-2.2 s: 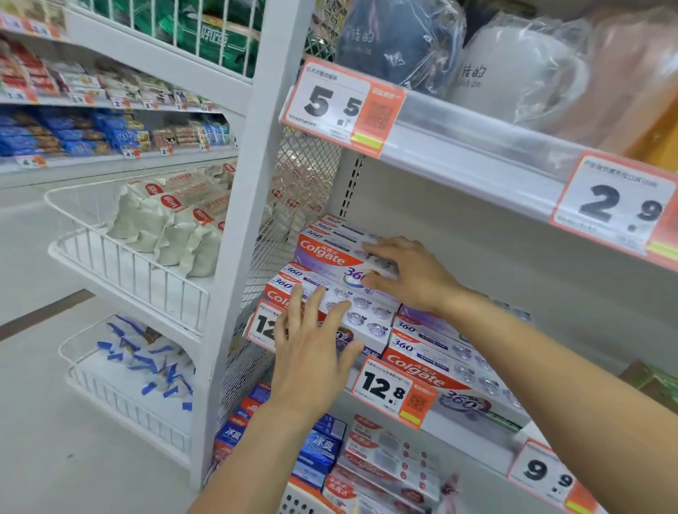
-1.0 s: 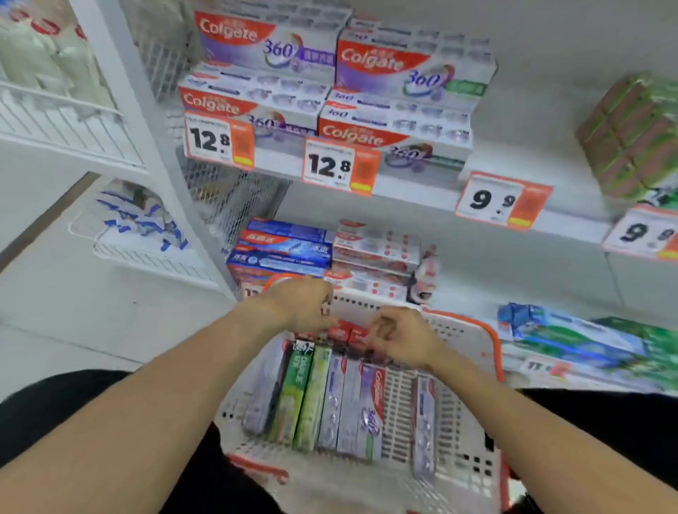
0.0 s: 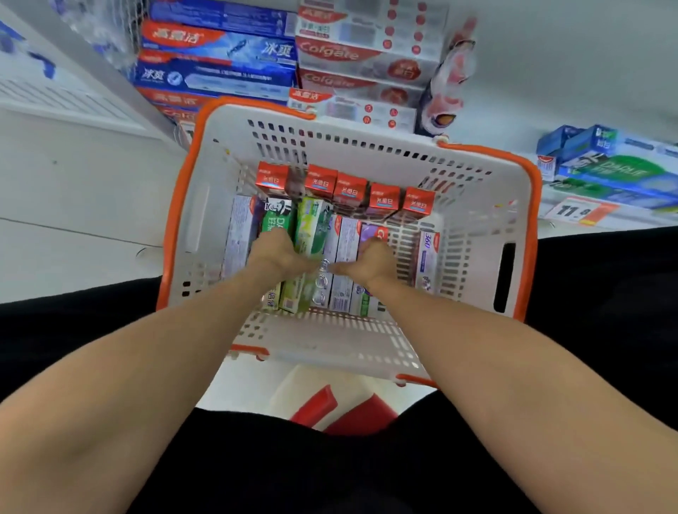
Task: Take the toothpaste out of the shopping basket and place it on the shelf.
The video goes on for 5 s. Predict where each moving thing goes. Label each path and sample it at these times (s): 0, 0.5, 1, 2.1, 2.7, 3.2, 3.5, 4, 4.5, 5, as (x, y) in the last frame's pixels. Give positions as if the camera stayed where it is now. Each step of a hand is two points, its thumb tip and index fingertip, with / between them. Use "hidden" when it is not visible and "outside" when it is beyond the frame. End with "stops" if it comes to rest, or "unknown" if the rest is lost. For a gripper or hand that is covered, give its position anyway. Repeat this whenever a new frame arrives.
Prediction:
green Darlie toothpaste box: (306, 253) (291, 268) (310, 257) outside hidden outside outside outside hidden hidden
Colgate 360 box with green label: (344, 265) (350, 266) (346, 279) hidden hidden hidden hidden hidden hidden hidden
left hand: (320, 265)/(296, 261) (295, 285)/(286, 275) (315, 267)/(308, 258) unknown
right hand: (327, 265)/(360, 262) (336, 273)/(360, 267) (354, 280)/(344, 270) unknown

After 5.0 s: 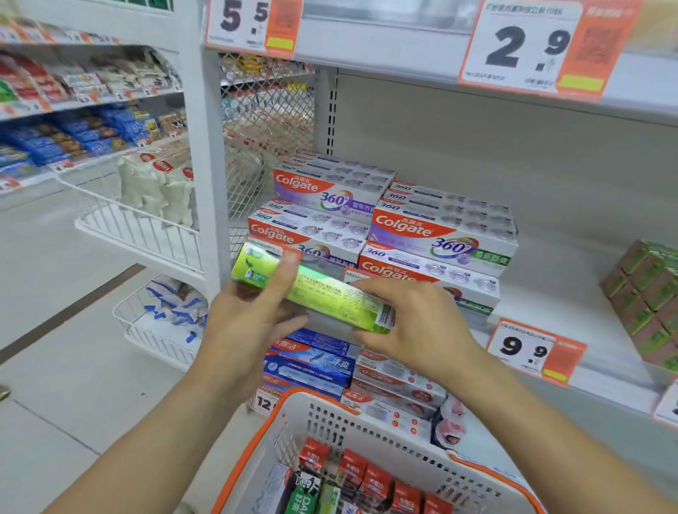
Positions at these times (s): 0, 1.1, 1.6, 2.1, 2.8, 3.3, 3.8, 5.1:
green Darlie toothpaste box: (312, 287) (329, 286) (344, 179) (505, 263) outside outside outside hidden
Colgate 360 box with green label: (349, 508) hidden hidden hidden hidden hidden hidden outside
left hand: (296, 263)/(295, 262) (288, 246)/(291, 243) (333, 247)/(304, 215) (446, 264)/(398, 217) outside outside outside outside
right hand: (351, 331)/(349, 284) (362, 311)/(355, 274) (371, 190)/(374, 167) (561, 289)/(555, 255) outside outside outside outside

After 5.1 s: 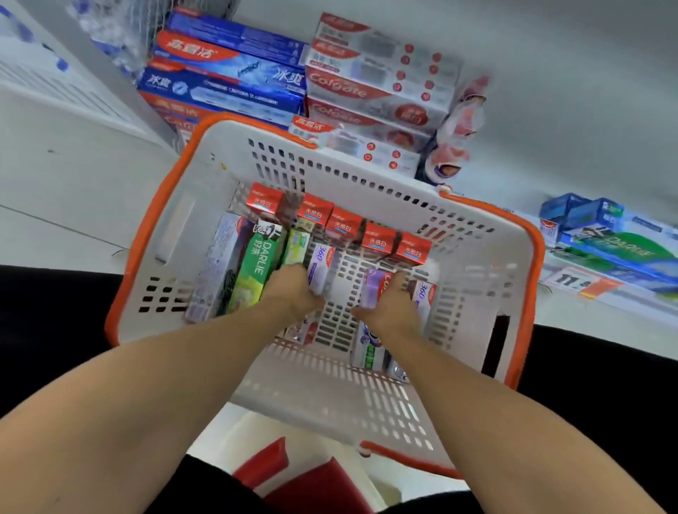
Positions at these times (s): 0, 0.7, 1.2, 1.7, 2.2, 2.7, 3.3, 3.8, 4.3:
Colgate 360 box with green label: (371, 319) (325, 299) (246, 179) outside hidden hidden hidden hidden hidden
Colgate 360 box with green label: (312, 290) (282, 268) (224, 166) outside hidden hidden hidden hidden hidden
left hand: (325, 301)/(302, 292) (316, 287)/(313, 262) unknown
right hand: (357, 311)/(395, 279) (322, 275)/(322, 272) (216, 49)/(219, 47) outside unknown

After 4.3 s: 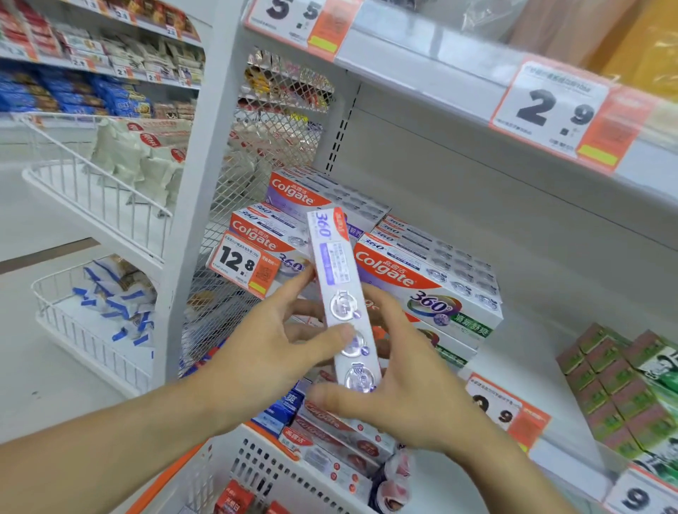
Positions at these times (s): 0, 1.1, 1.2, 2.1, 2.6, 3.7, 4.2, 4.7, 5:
Colgate 360 box with green label: (344, 300) (454, 238) (466, 247) (457, 255) (461, 257) hidden hidden hidden hidden
left hand: (355, 333)/(343, 268) (384, 217)/(366, 179) (395, 229)/(381, 190) (377, 245)/(383, 237) (378, 244)/(373, 246) outside outside outside outside
right hand: (313, 398)/(339, 287) (504, 268)/(511, 240) (509, 266)/(534, 251) (475, 299)/(481, 287) (481, 307)/(488, 292) outside outside outside outside

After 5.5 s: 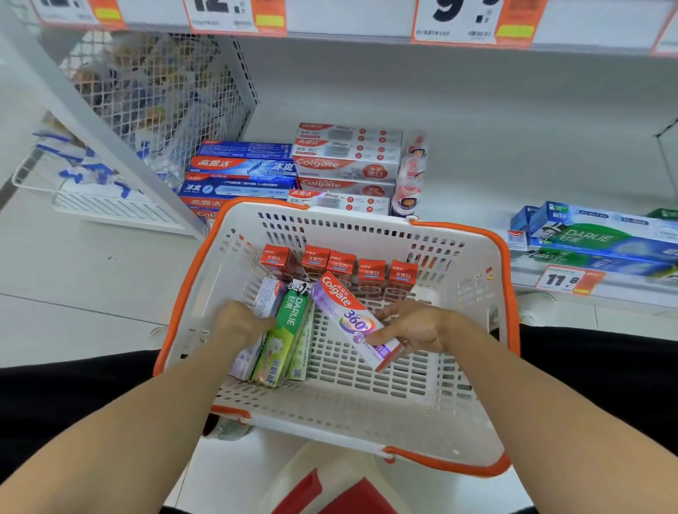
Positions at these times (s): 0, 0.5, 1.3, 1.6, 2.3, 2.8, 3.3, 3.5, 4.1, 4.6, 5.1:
Colgate 360 box with purple label: (357, 321) (318, 230) outside outside outside outside outside stops
Colgate 360 box with purple label: (256, 327) (263, 240) outside outside outside outside outside outside outside outside outside
left hand: (277, 317)/(253, 326) (272, 238)/(285, 225) outside outside outside outside outside outside outside outside outside
right hand: (366, 342)/(368, 331) (332, 277)/(331, 250) outside outside outside outside outside outside outside outside outside

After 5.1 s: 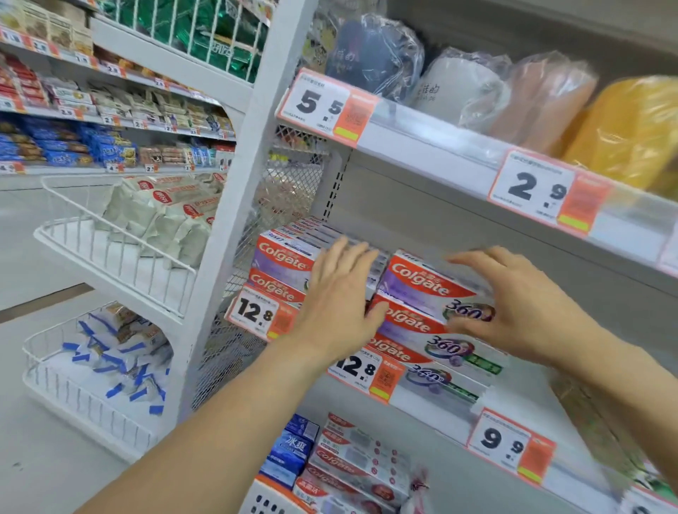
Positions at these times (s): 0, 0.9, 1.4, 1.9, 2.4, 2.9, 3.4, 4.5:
left hand: (385, 297)/(375, 242) (390, 292)/(383, 273) (390, 288)/(378, 260) (359, 502)/(359, 500) outside outside outside outside
right hand: (447, 326)/(445, 262) (465, 343)/(453, 274) (463, 340)/(456, 269) (375, 491)/(377, 486) outside outside outside outside

